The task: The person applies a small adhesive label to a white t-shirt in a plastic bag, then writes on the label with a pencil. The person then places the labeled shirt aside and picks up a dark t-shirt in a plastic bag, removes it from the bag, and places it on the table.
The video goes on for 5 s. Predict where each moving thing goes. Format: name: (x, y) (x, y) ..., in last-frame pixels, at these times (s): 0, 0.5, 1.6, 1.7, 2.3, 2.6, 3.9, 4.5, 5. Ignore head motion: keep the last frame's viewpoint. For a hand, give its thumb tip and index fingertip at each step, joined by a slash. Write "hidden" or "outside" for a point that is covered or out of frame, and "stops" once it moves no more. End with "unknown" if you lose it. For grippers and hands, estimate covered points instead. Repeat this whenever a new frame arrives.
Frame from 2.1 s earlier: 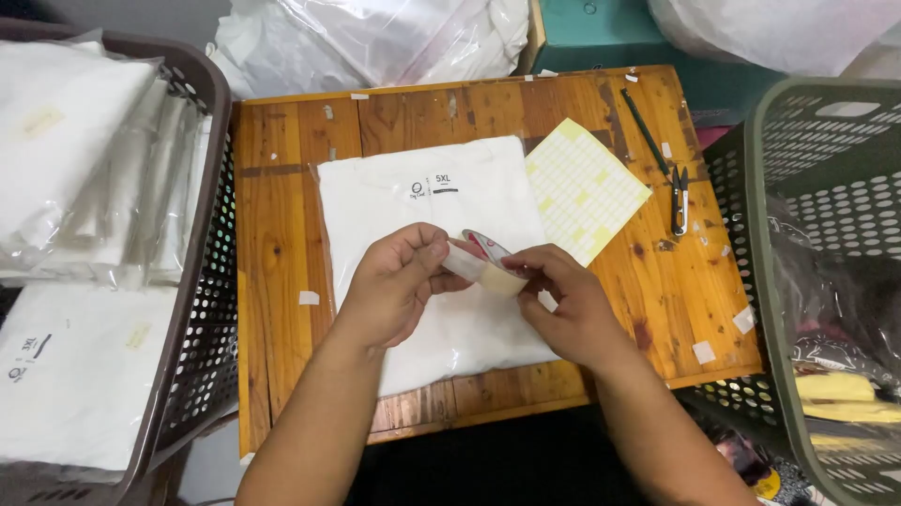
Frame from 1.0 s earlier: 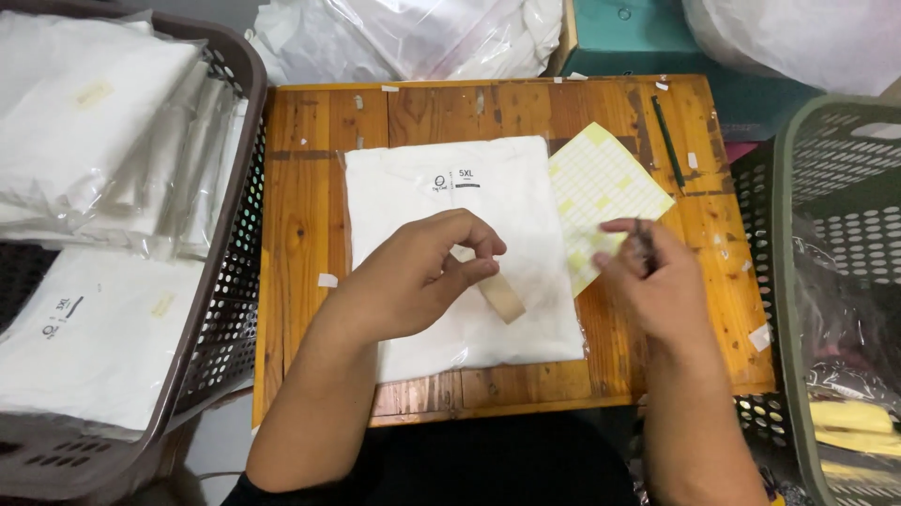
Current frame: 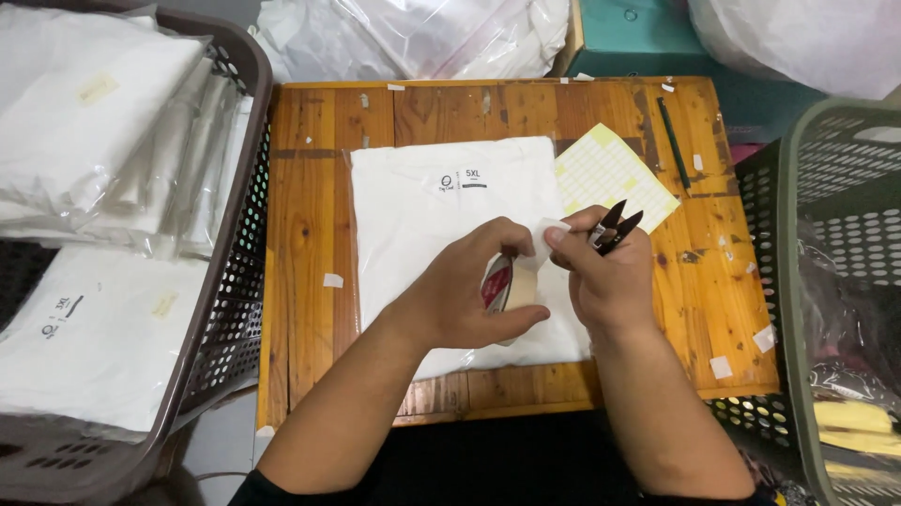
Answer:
roll of tape: (508, 291) (515, 305) (508, 294) (509, 293) (509, 295) (507, 291) (700, 312) stops
thread snips: (611, 232) (589, 212) (556, 281) (556, 281) (551, 281) (610, 253) (662, 248) stops
small beige adhesive tape label: (549, 233) (550, 244) (536, 234) (537, 234) (542, 225) (539, 213) (538, 216) (552, 310) (550, 275)
left hand: (545, 314)/(527, 257) (557, 329)/(557, 267) (545, 325)/(544, 249) (544, 326)/(543, 250) (544, 331)/(547, 249) (539, 324)/(541, 237) (481, 243)/(505, 240) (522, 351)/(530, 350) (541, 283)/(519, 260)
right hand: (550, 230)/(557, 232) (557, 235)/(555, 182) (545, 285)/(539, 274) (545, 284)/(538, 275) (542, 285)/(535, 280) (600, 259)/(599, 241) (651, 337)/(724, 281) (547, 316)/(548, 321) (540, 274)/(560, 279)

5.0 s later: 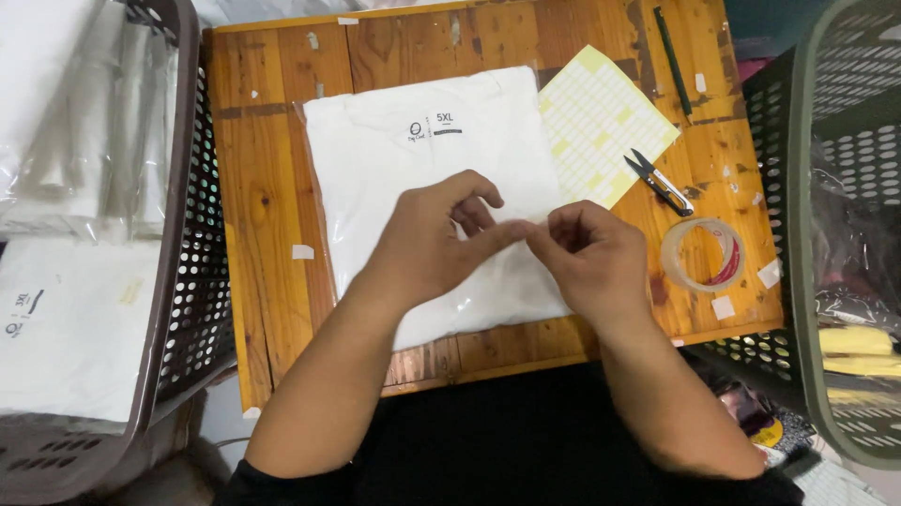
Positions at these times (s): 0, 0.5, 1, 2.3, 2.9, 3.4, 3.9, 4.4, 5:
white t-shirt in plastic bag: (438, 205) (438, 205) (438, 205) (438, 205) (440, 214) (439, 228) (439, 227) (437, 225) (431, 217)
dark green pencil: (673, 62) (673, 62) (673, 62) (673, 62) (673, 62) (674, 61) (691, 36) (619, 173) (563, 191)
small beige adhesive tape label: (529, 228) (499, 247) (493, 246) (489, 240) (499, 232) stops
left hand: (523, 237)/(498, 212) (476, 256)/(486, 237) (470, 241)/(475, 230) (472, 240)/(473, 239) (465, 249)/(456, 218) (470, 261)/(446, 206) (509, 282)/(506, 203) (497, 252)/(510, 207) (486, 248)/(503, 205)
right hand: (525, 225)/(547, 228) (519, 237)/(529, 246) (505, 238)/(519, 247) (486, 277)/(484, 231) (476, 324)/(514, 236) (667, 105)/(693, 79) (667, 102)/(664, 116) (556, 212)/(549, 206) (506, 225)/(504, 221)

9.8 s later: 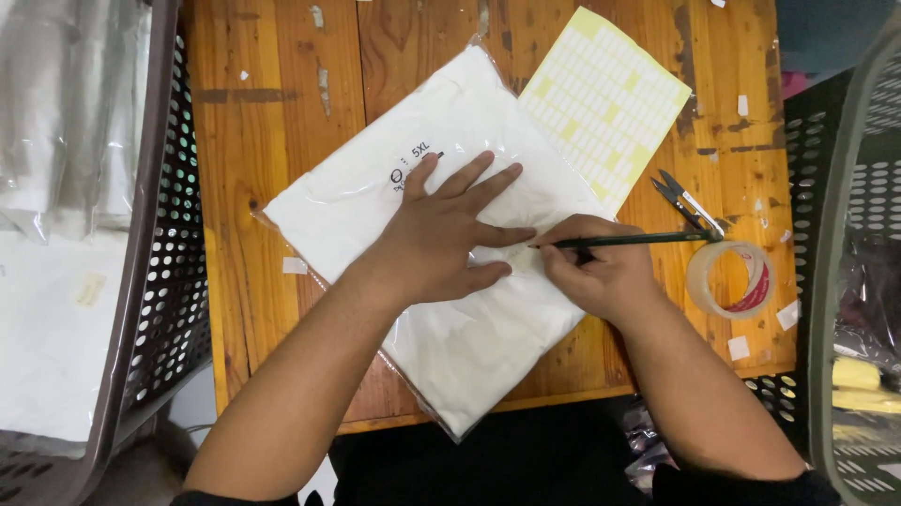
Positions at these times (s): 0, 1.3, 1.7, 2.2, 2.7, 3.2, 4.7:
dark green pencil: (626, 239) (614, 238) (664, 235) (636, 226) (625, 231) (615, 233) (627, 237)
left hand: (502, 269)/(524, 239) (505, 271)/(527, 236) (503, 273)/(526, 237) (506, 269)/(529, 228) (521, 268)/(526, 229) stops
right hand: (541, 242)/(540, 242) (541, 248)/(538, 246) (569, 232)/(566, 227) (554, 239)/(550, 235) (543, 242)/(543, 237) (538, 239)/(536, 235) (545, 238)/(544, 235)

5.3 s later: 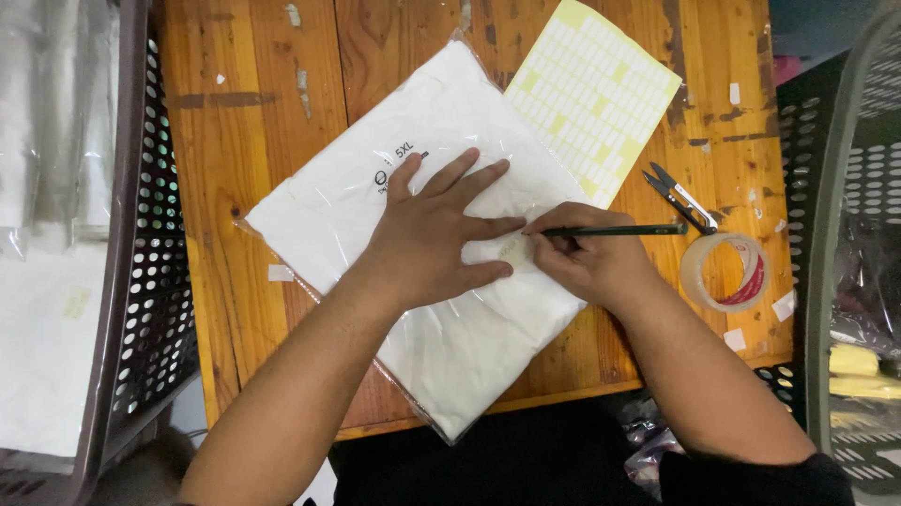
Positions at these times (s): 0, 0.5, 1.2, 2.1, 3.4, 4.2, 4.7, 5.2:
right hand: (529, 236)/(530, 233) (535, 234)/(534, 231) (541, 234)/(538, 232) (539, 229)/(537, 229) (550, 224)/(548, 221) stops

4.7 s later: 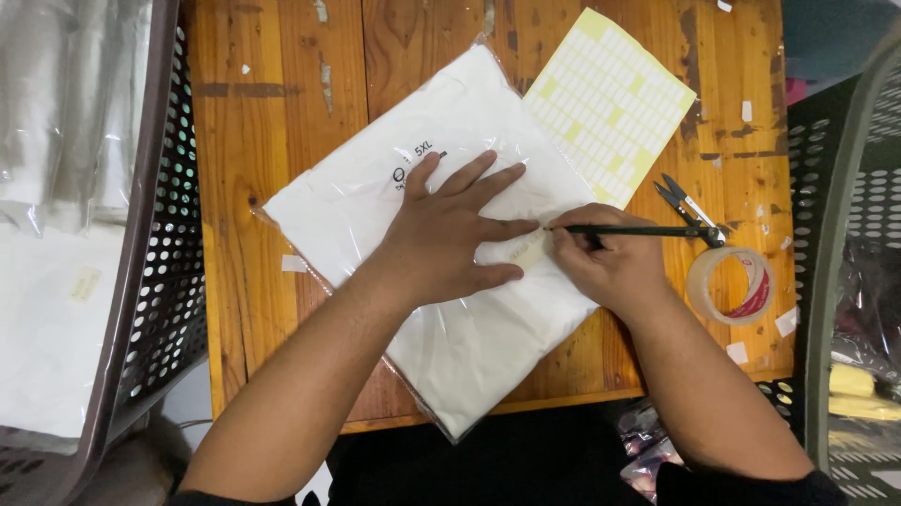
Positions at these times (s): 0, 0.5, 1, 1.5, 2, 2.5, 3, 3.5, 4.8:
dark green pencil: (626, 231) (631, 231) (670, 217) (625, 253) (610, 262) (607, 260) (607, 261) (607, 260) (617, 255)
right hand: (556, 227)/(553, 226) (559, 228)/(556, 228) (580, 220)/(573, 217) (543, 258)/(539, 256) (531, 268)/(531, 268) (532, 272)/(533, 269) (532, 269)/(533, 269) (533, 267)/(532, 264) (539, 259)/(537, 259)

